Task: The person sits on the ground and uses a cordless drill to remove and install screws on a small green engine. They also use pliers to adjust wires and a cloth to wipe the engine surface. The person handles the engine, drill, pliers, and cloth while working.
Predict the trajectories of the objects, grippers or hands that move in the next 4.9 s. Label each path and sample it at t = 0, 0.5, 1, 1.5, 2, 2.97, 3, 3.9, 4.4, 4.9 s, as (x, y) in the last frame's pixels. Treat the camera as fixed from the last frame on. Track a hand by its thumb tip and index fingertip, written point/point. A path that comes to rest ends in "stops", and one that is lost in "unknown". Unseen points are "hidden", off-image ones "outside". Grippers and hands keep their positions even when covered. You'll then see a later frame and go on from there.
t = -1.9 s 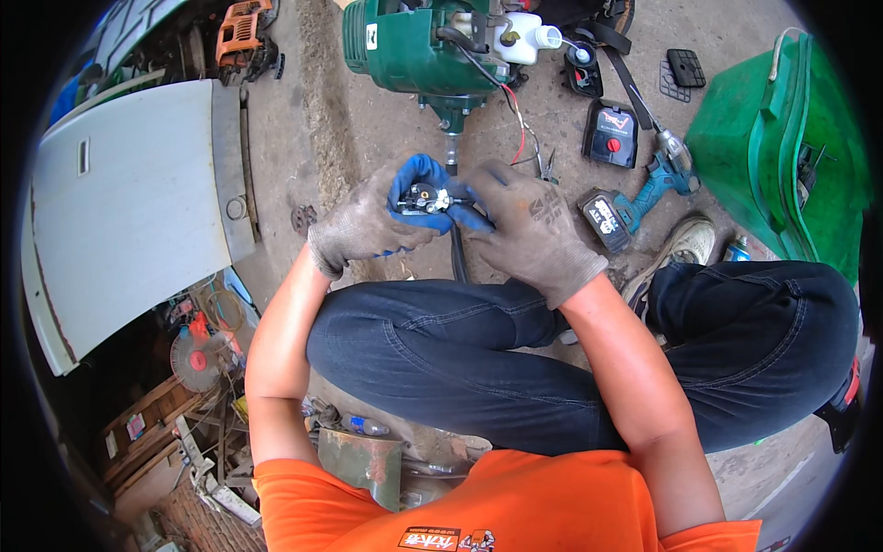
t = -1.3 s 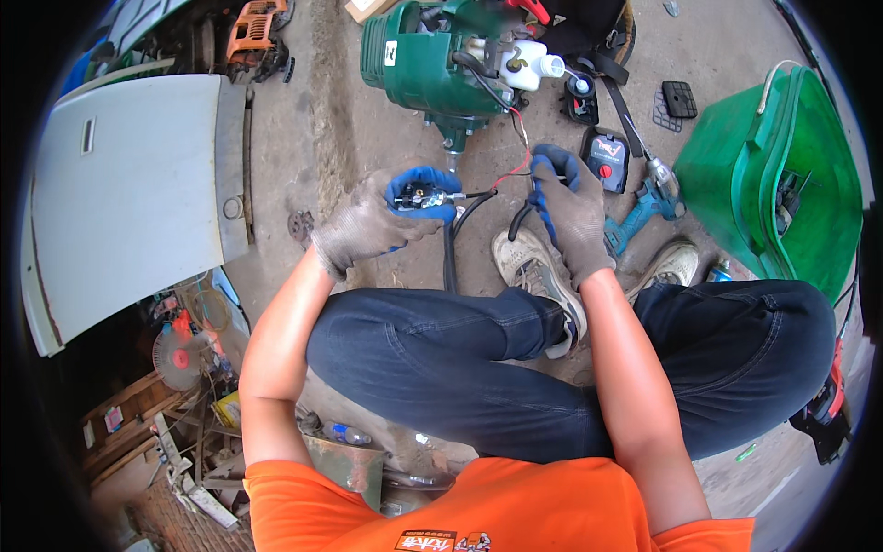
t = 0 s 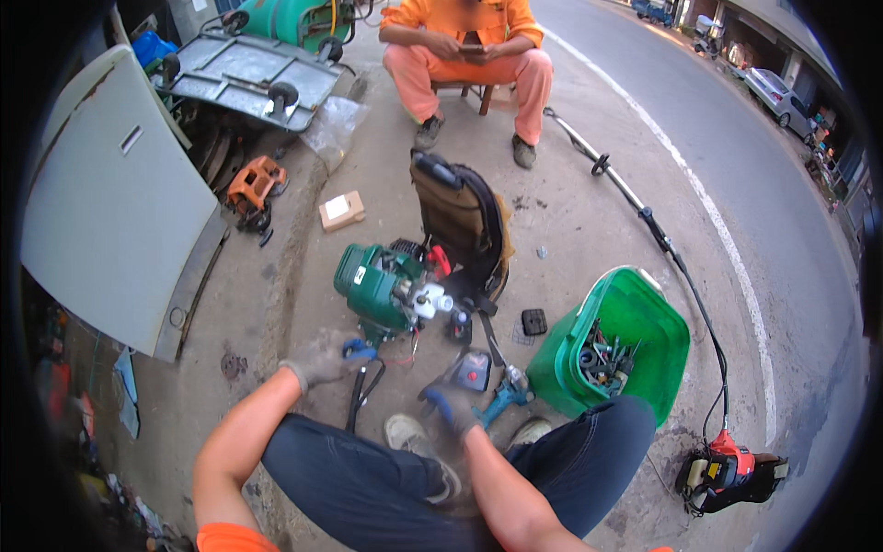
small metal carburetor: (355, 352) (341, 356) (343, 361) (340, 367) (334, 357) (338, 363) (337, 361) (341, 366) (344, 365) (346, 341)
black-handled pliers: (444, 379) (374, 400) (370, 395) (376, 392) (374, 390) (380, 386) (382, 384) (378, 391) (382, 397) (419, 416)
left hand: (369, 365)/(358, 351) (351, 377)/(355, 361) (348, 383)/(358, 365) (340, 382)/(350, 367) (343, 377)/(348, 361) (342, 376)/(345, 361) (342, 376)/(345, 362) (349, 387)/(347, 374) (344, 384)/(342, 368) (343, 362)/(360, 336)
right hand: (423, 393)/(423, 395) (371, 435)/(362, 423) (364, 432)/(356, 423) (369, 425)/(358, 422) (372, 431)/(359, 423) (371, 420)/(362, 420) (371, 417)/(360, 417) (368, 427)/(364, 426) (380, 433)/(369, 428) (400, 382)/(410, 357)

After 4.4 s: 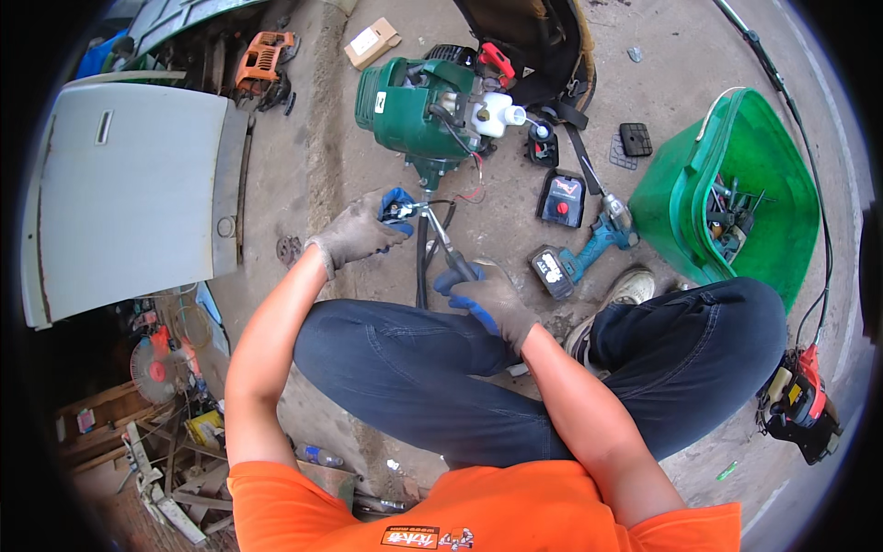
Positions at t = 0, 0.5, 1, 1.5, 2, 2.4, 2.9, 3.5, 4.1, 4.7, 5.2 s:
small metal carburetor: (400, 211) (390, 184) (503, 158) (492, 147) (430, 141) (379, 140) (437, 146) (502, 160) (526, 170) (499, 146) (489, 140)
black-handled pliers: (448, 248) (486, 287) (524, 285) (524, 285) (524, 285) (524, 285) (524, 285) (524, 285) hidden hidden hidden
black air filter housing with red lever: (542, 146) (542, 146) (542, 146) (542, 146) (542, 146) (542, 146) (542, 146) (542, 146) (567, 146) (595, 147) (535, 124)
black throttle cable with wires: (450, 217) (434, 230) (459, 217) (460, 205) (419, 222) (397, 231) (411, 220) (461, 198) (486, 200) (473, 184) (454, 199)
left hand: (403, 236)/(399, 215) (390, 212)/(408, 173) (470, 200)/(471, 161) (465, 211)/(456, 210) (417, 188)/(425, 179) (383, 194)/(392, 186) (411, 199)/(416, 188) (480, 206)/(478, 188) (510, 209)/(497, 199) (492, 176)/(492, 166) (471, 157)/(495, 172)
right hand: (454, 292)/(442, 285) (466, 228)/(482, 189) (506, 174)/(504, 178) (481, 178)/(479, 170) (445, 204)/(436, 197) (545, 188)/(541, 190) (532, 232)/(535, 228) (540, 169)/(577, 146) (542, 162)/(571, 138) (586, 153)/(598, 154) (537, 140)/(558, 116)

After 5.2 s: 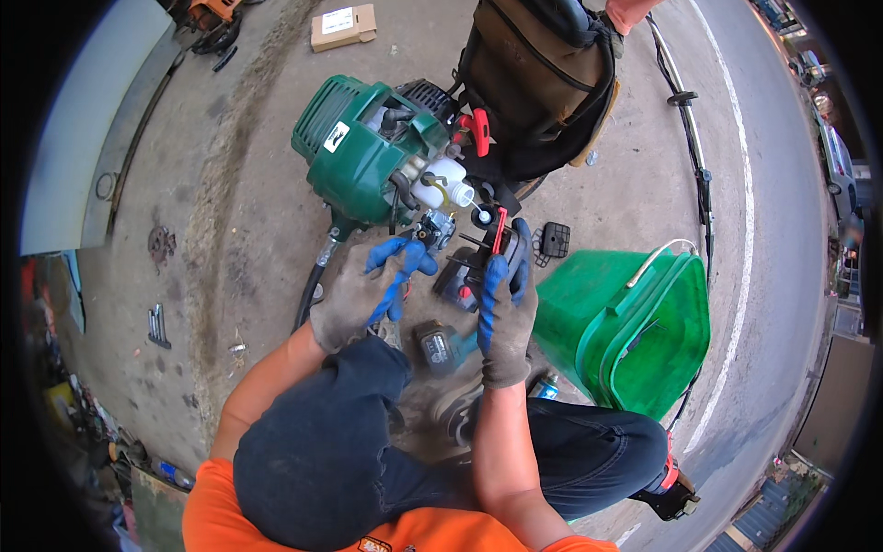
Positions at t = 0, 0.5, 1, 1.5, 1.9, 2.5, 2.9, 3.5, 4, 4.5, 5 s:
small metal carburetor: (436, 228) (437, 231) (440, 232) (447, 232) (445, 238) (447, 241) (414, 248) (448, 250) (445, 243) (453, 258) (452, 249)
black air filter housing with red lever: (504, 246) (496, 247) (498, 247) (485, 235) (476, 237) (476, 243) (452, 248) (477, 263) (478, 243) (488, 257) (490, 255)
black throttle cable with wires: (371, 276) (346, 289) (321, 302) (322, 297) (320, 301) (322, 298) (322, 298) (321, 297) (321, 297) (346, 295) (370, 293)
left hand: (412, 244)/(426, 263) (417, 251)/(429, 272) (421, 256)/(433, 272) (430, 276)/(423, 260) (431, 273)/(427, 220) (432, 271)/(436, 223) (391, 248)/(415, 237) (434, 265)/(438, 226) (432, 294)/(430, 220) (427, 328)/(436, 247) (423, 196)/(464, 182)
right hand: (493, 256)/(514, 222) (496, 253)/(501, 230) (477, 257)/(510, 231) (461, 270)/(482, 239) (462, 269)/(469, 245) (464, 276)/(477, 248) (461, 289)/(476, 249) (465, 282)/(484, 254) (467, 279)/(479, 252) (468, 275)/(480, 259) (464, 272)/(481, 263)

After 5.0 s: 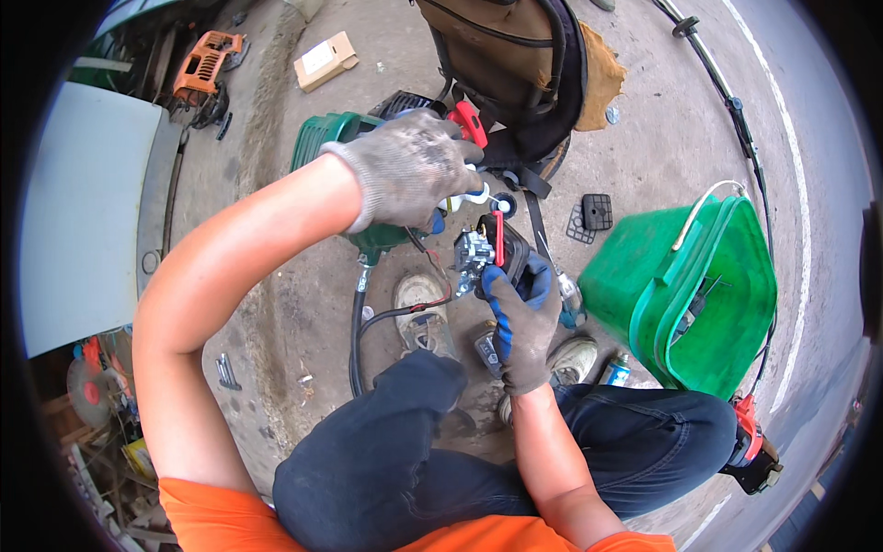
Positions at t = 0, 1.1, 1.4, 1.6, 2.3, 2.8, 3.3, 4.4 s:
small metal carburetor: (473, 251) (442, 196) (431, 194) (438, 193) (427, 193) (428, 192) (420, 196) (417, 195)
black air filter housing with red lever: (506, 251) (477, 201) (464, 196) (470, 197) (459, 199) (456, 199) (449, 198) (443, 201)
black throttle cable with wires: (400, 312) (382, 289) (380, 286) stops
left hand: (429, 206)/(468, 181) (423, 141)/(441, 106) (392, 231)/(405, 182) (392, 229)/(402, 186) (388, 228)/(391, 180) (395, 228)/(391, 186) (408, 239)/(412, 170) (395, 223)/(421, 169)
right hand: (489, 273)/(507, 259) (457, 215)/(470, 208) (443, 205)/(454, 205) (448, 205)/(459, 208) (435, 212)/(450, 207) (429, 221)/(451, 204) (433, 222)/(453, 200) (525, 305)/(536, 309)

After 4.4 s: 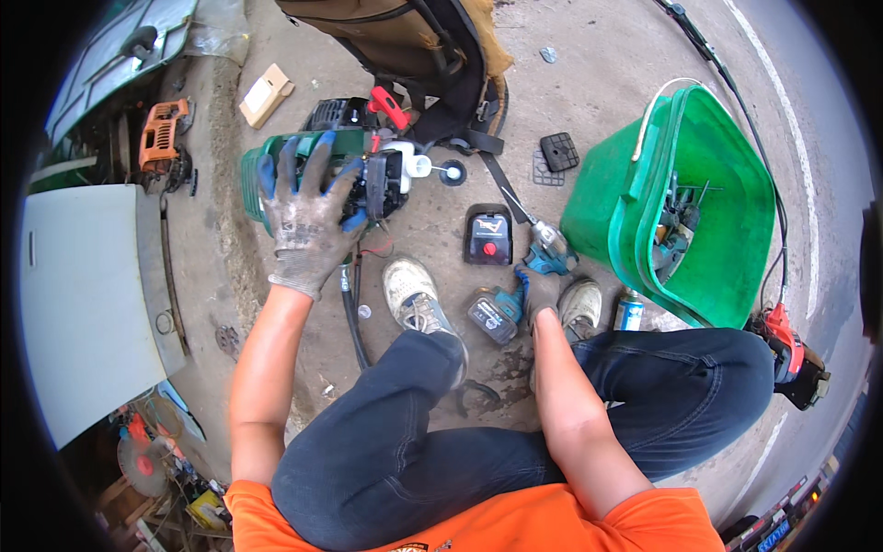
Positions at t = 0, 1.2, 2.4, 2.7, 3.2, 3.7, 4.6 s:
teal cordless drill: (526, 283) (513, 251) (517, 236) (515, 235) (527, 243) (512, 252) (506, 249)
right hand: (518, 265)/(532, 267) (492, 242)/(494, 223) (498, 227)/(497, 208) (496, 223)/(495, 209) (511, 233)/(510, 210) (495, 241)/(490, 227) (489, 241)/(486, 223)

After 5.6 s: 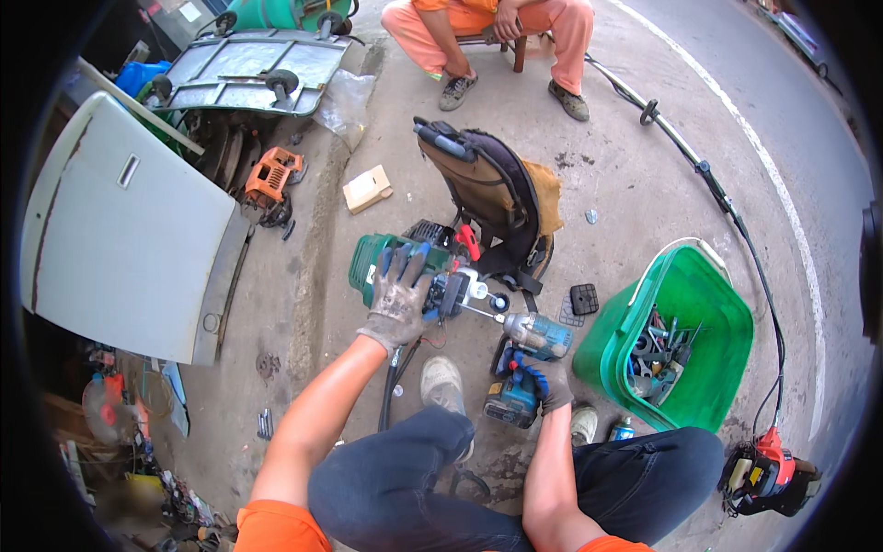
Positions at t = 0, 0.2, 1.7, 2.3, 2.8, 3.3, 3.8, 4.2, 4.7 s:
left hand: (433, 314)/(430, 276) (436, 315)/(433, 275) (425, 312)/(423, 293) (417, 304)/(421, 291) (415, 303)/(420, 287) (416, 300)/(423, 282) (405, 299)/(418, 275) stops

